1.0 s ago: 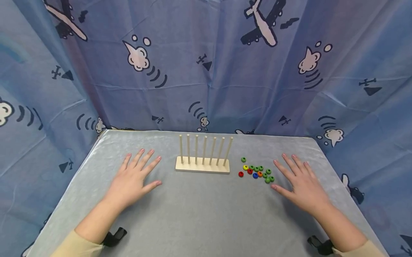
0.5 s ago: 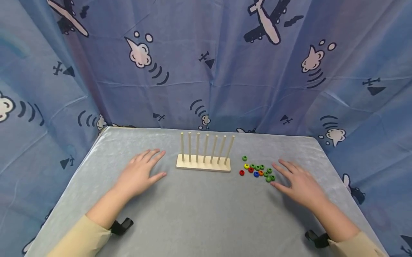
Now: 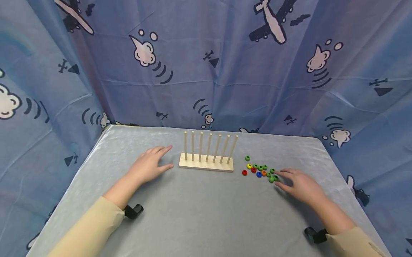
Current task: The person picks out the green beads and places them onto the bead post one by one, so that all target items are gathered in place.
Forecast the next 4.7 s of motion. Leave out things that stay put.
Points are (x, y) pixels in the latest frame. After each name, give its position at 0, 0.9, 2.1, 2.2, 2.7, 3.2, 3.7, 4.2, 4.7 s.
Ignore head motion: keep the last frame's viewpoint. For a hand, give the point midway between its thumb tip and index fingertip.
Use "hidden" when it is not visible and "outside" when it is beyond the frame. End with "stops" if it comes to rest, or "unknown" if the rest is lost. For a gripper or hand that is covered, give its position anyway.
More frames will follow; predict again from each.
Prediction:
green bead: (276, 178) (276, 178) (274, 167) (273, 163) (259, 152) (245, 138) (238, 135) (236, 136) (233, 145)
left hand: (181, 155) (193, 158) stops
right hand: (281, 178) (282, 178) (281, 167) (278, 165) (265, 153) (252, 139) (244, 136) (242, 137) (240, 147)

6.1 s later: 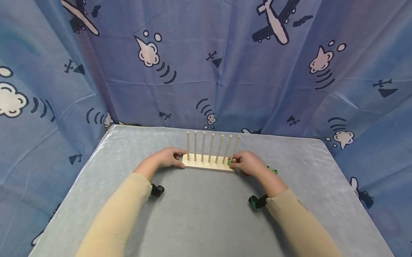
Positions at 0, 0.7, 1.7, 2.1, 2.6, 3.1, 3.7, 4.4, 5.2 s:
green bead: (273, 181) (273, 181) (273, 181) (273, 180) (275, 180) (275, 178) (270, 166) (255, 149) (243, 135)
right hand: (236, 164) (254, 162) (280, 181) (278, 182) (281, 182) (280, 179) (275, 167) (261, 150) (248, 135)

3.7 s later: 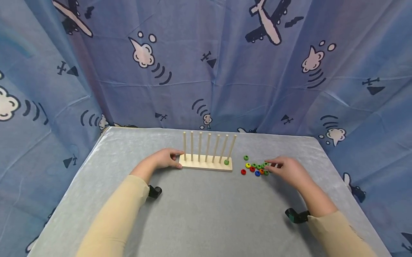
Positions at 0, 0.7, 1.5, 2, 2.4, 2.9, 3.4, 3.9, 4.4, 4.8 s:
green bead: (266, 164) (251, 147) (239, 134) (236, 133) (235, 134) (234, 137) (232, 142) (231, 148) (229, 154) (228, 158)
right hand: (271, 165) (256, 148) (244, 134) (241, 133) (240, 135) (240, 137) (239, 143) (236, 149) (235, 155) (233, 159)

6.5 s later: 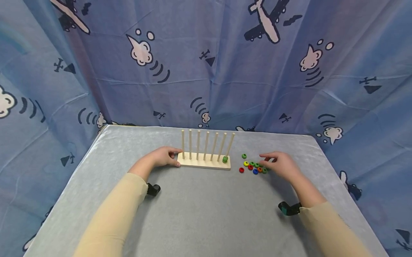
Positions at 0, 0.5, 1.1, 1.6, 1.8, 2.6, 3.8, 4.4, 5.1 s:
green bead: (269, 168) (269, 168) (269, 168) (268, 167) (269, 167) (264, 158) (240, 134) (234, 132) (232, 138)
right hand: (266, 159) (275, 163) (273, 167) (273, 167) (274, 167) (269, 159) (245, 136) (239, 134) (237, 139)

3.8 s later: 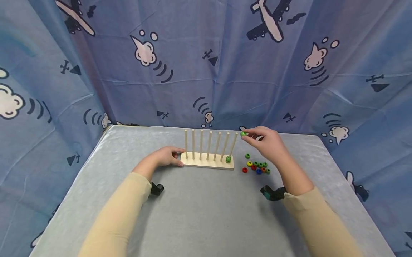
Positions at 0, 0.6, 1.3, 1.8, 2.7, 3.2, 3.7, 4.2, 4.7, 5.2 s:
green bead: (243, 133) (238, 132) (235, 137) (232, 147) (229, 156) stops
right hand: (248, 135) (242, 134) (240, 139) (238, 148) (235, 156) (240, 155) (260, 157) (277, 164) (274, 170) (274, 171)

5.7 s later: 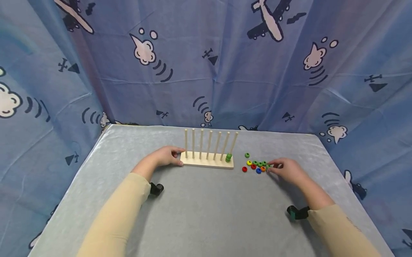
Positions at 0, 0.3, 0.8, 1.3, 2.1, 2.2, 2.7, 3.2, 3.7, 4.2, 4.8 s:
green bead: (268, 168) (267, 161) (261, 152) (256, 144) (244, 131) (242, 131) (239, 132) (237, 132) (236, 134) (234, 139) (231, 148)
right hand: (273, 167) (273, 161) (266, 153) (262, 145) (249, 133) (247, 132) (245, 133) (242, 133) (241, 135) (240, 141) (238, 149)

